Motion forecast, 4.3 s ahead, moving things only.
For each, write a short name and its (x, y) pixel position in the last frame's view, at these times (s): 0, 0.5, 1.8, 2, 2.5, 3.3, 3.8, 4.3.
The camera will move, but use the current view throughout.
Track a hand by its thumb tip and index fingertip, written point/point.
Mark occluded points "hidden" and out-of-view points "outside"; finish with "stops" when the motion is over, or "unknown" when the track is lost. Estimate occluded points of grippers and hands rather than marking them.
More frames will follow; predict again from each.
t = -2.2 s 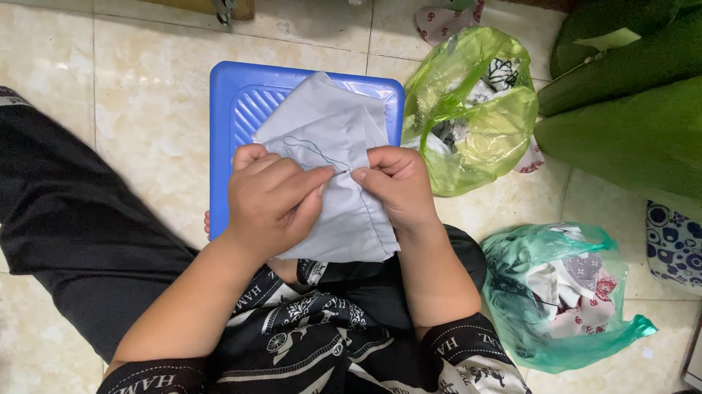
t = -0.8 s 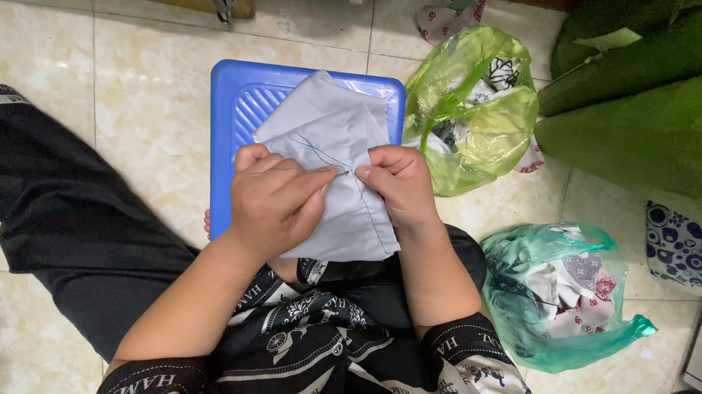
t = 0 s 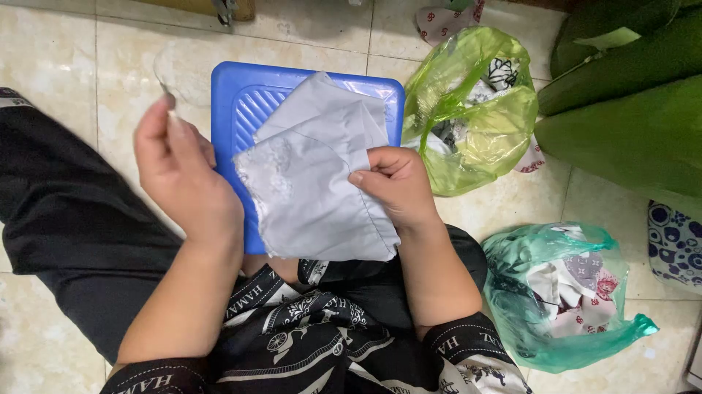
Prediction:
sewing needle with dark thread: (168, 94) (335, 168) (298, 151) (186, 96) (337, 167) stops
left hand: (176, 123)/(173, 99) (318, 176)/(328, 172) (291, 157)/(299, 148) (190, 122)/(190, 100) (318, 177)/(331, 170) stops

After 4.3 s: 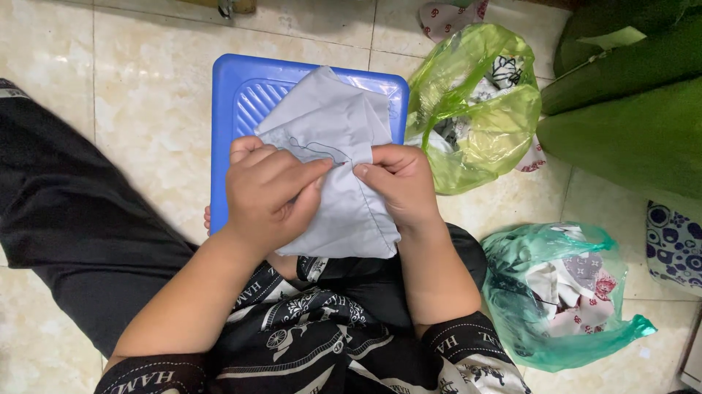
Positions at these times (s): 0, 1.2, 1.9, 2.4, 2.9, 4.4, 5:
sewing needle with dark thread: (338, 163) (340, 169) (343, 166) (184, 85) (335, 169) (187, 103) (337, 169)
left hand: (321, 172)/(333, 166) (321, 178)/(333, 172) (325, 173)/(340, 167) (186, 113)/(186, 91) (319, 179)/(330, 171) (191, 128)/(192, 105) (318, 178)/(332, 173)

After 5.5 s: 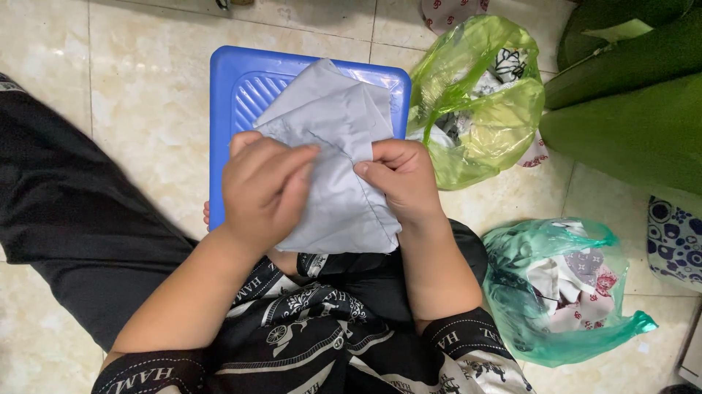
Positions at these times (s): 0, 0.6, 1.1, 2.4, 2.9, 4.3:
sewing needle with dark thread: (320, 148) (323, 159) (340, 166) stops
left hand: (305, 160)/(319, 149) (311, 175)/(322, 161) (319, 174)/(333, 168) stops

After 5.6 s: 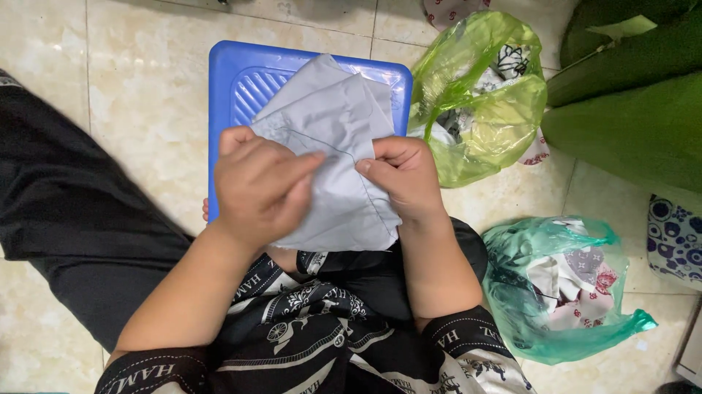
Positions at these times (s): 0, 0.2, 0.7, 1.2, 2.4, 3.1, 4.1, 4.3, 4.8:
sewing needle with dark thread: (328, 156) (339, 162) (339, 159) (211, 106) (161, 68) (340, 163) (342, 163) (342, 160) (192, 84)
left hand: (309, 170)/(325, 160) (314, 170)/(334, 163) (317, 170)/(335, 161) (213, 119)/(220, 113) (165, 98)/(162, 72) (313, 168)/(336, 164) (320, 170)/(336, 167) (322, 167)/(339, 160) (198, 108)/(196, 84)

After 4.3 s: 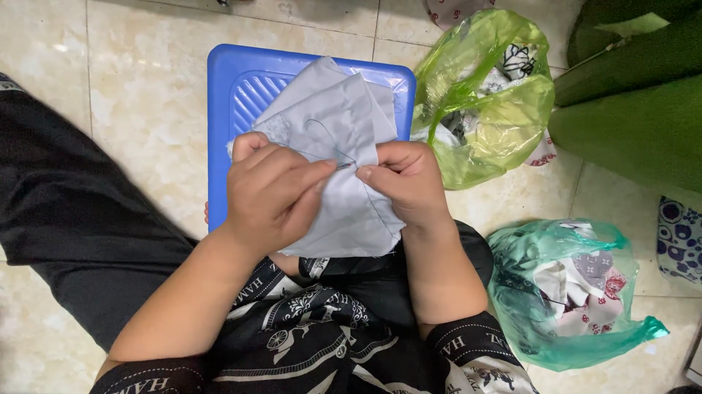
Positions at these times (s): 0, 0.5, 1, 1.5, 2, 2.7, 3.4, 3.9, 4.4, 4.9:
sewing needle with dark thread: (342, 165) (192, 90) (344, 168) (335, 159) (151, 75) (347, 172) (345, 172) (190, 84) (214, 112) (340, 165)
left hand: (322, 173)/(340, 165) (198, 113)/(195, 89) (320, 173)/(339, 170) (319, 180)/(335, 161) (169, 108)/(155, 82) (322, 176)/(341, 175) (322, 177)/(340, 174) (200, 118)/(188, 90) (219, 131)/(227, 122) (314, 172)/(334, 167)

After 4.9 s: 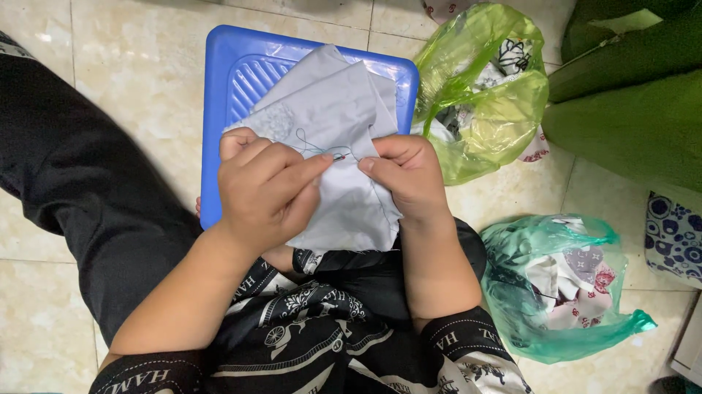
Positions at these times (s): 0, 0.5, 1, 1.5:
sewing needle with dark thread: (339, 158) (162, 84) (342, 160) (346, 157)
left hand: (313, 165)/(332, 160) (174, 114)/(171, 89) (316, 168)/(336, 164) (321, 167)/(341, 160)

